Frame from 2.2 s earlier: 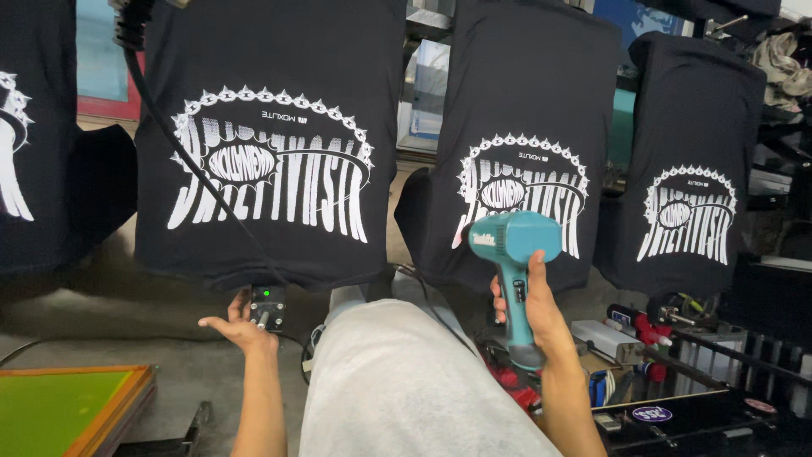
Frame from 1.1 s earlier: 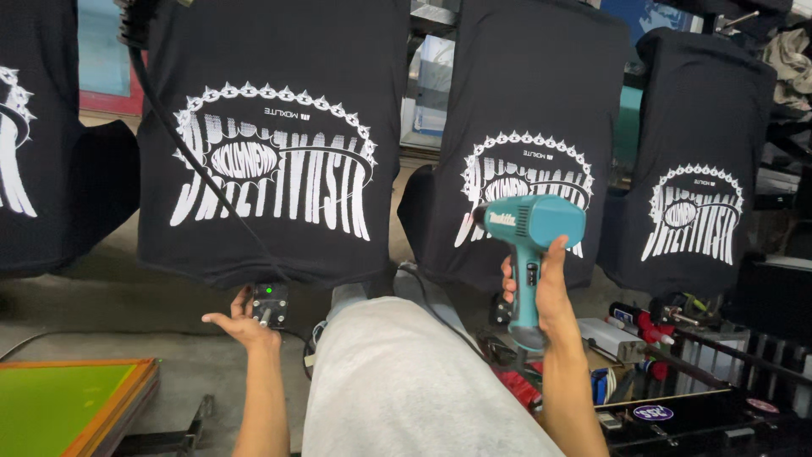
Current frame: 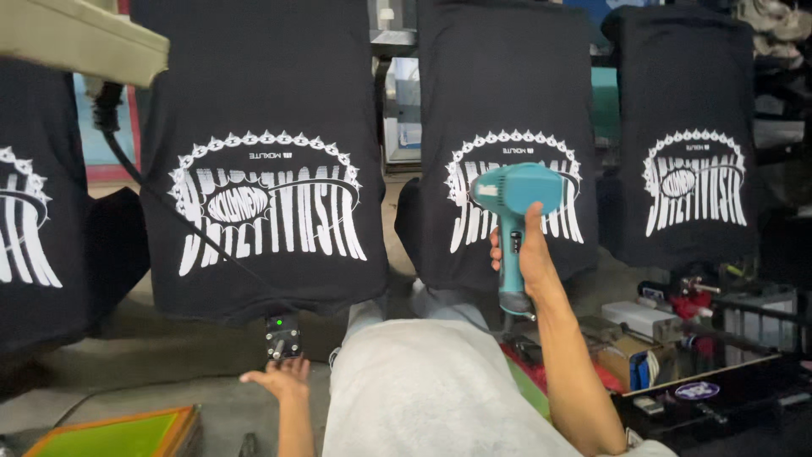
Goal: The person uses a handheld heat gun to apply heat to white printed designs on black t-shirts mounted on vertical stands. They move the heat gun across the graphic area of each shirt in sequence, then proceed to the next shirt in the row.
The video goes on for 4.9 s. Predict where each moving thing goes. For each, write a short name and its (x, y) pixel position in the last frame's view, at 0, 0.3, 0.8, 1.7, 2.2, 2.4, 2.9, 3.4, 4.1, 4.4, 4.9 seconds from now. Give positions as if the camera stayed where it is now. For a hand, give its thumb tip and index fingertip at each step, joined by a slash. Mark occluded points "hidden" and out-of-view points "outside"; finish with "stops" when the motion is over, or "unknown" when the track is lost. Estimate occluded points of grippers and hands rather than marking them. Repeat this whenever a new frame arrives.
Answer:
teal Makita heat gun: (513, 212) (508, 204) (504, 169) (496, 176) (503, 184) (506, 193) (512, 204) (517, 172) (527, 191) (534, 175) (530, 170)
left hand: (241, 381)/(275, 353) (269, 402)/(308, 389) (279, 381)/(315, 366) (281, 378)/(317, 363) (286, 376)/(322, 360) (288, 375)/(324, 359) (286, 371)/(324, 356) (287, 374)/(323, 360) (322, 353)/(326, 362) (332, 354)/(337, 361) (333, 352)/(338, 360)
right hand: (539, 202)/(495, 232) (534, 188)/(490, 225) (534, 154)/(484, 182) (526, 158)/(476, 190) (530, 170)/(482, 198) (533, 176)/(487, 206) (541, 188)/(491, 219) (551, 157)/(494, 181) (551, 174)/(500, 200) (560, 160)/(514, 195) (557, 154)/(513, 191)

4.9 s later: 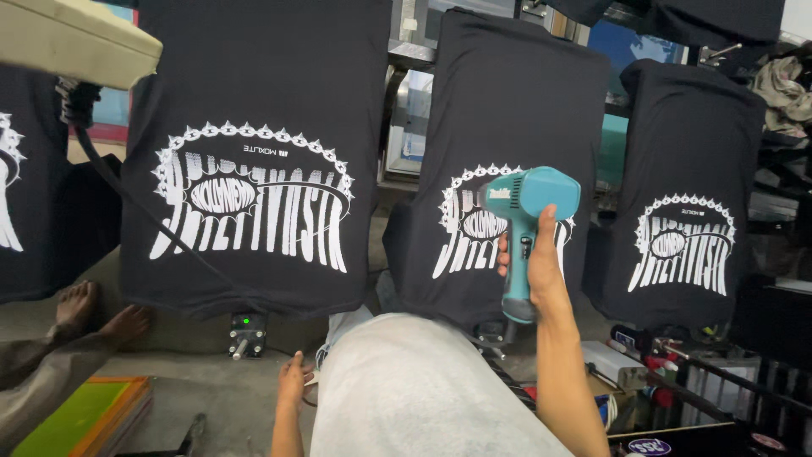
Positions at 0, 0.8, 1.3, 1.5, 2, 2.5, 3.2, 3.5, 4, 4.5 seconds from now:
teal Makita heat gun: (524, 217) (537, 228) (547, 226) (551, 230) (580, 239) (586, 246) (575, 260) (570, 243) (562, 261) (553, 241)
left hand: (299, 353)/(303, 360) (297, 350)/(302, 355) (296, 345)/(300, 352) (298, 345)/(301, 352) (297, 345)/(300, 351) (295, 337)/(298, 345) (298, 342)/(302, 350) (296, 335)/(302, 341) (291, 343)/(299, 348) (289, 341)/(299, 346)
right hand: (553, 208)/(503, 234) (573, 220)/(517, 235) (587, 219)/(525, 231) (586, 225)/(530, 241) (618, 233)/(553, 232) (630, 241)/(557, 255) (615, 257)/(547, 261) (612, 245)/(544, 251) (599, 259)/(537, 272) (586, 236)/(528, 256)

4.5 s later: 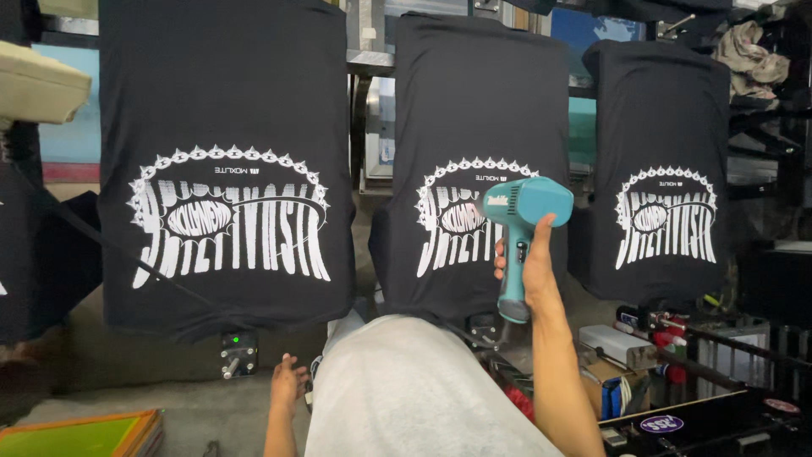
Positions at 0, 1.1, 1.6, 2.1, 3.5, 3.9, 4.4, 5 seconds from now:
teal Makita heat gun: (521, 225) (506, 227) (507, 248) (496, 233) (518, 253) (552, 198) (559, 195) (556, 190)
left hand: (286, 356)/(297, 360) (282, 362)/(295, 365) (282, 359)/(296, 362) (281, 360)/(294, 363) (389, 260)/(377, 241) (431, 274)/(419, 235) (434, 304)/(431, 262) (432, 302)/(429, 268)
right hand: (552, 216)/(501, 243) (537, 219)/(488, 244) (533, 236)/(486, 259) (525, 223)/(476, 249) (549, 236)/(498, 279) (595, 189)/(527, 214) (604, 178)/(538, 208) (600, 177)/(534, 206)

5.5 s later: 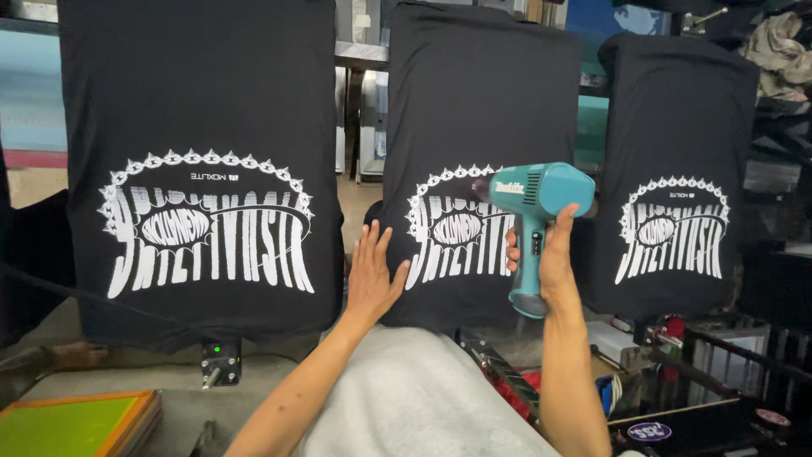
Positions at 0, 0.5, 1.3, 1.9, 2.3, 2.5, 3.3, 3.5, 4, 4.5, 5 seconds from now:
teal Makita heat gun: (535, 213) (525, 208) (460, 216) (464, 206) (469, 194) (469, 194) (478, 188) (482, 189) (492, 193) (508, 197) (526, 198)
left hand: (407, 264)/(390, 228) (384, 219)/(353, 191) (356, 173)/(330, 146) (354, 172)/(329, 144) (354, 174)/(329, 147) (353, 175)/(330, 148) (354, 183)/(332, 154) (356, 186)/(334, 156) (354, 189)/(335, 160) (351, 194)/(332, 162) (363, 216)/(344, 181)
right hand: (581, 205)/(512, 231) (561, 206)/(498, 246) (499, 205)/(439, 250) (512, 192)/(446, 239) (510, 184)/(445, 227) (512, 181)/(446, 219) (525, 175)/(457, 202) (530, 178)/(464, 200) (543, 183)/(471, 202) (553, 191)/(485, 208) (575, 194)/(503, 210)

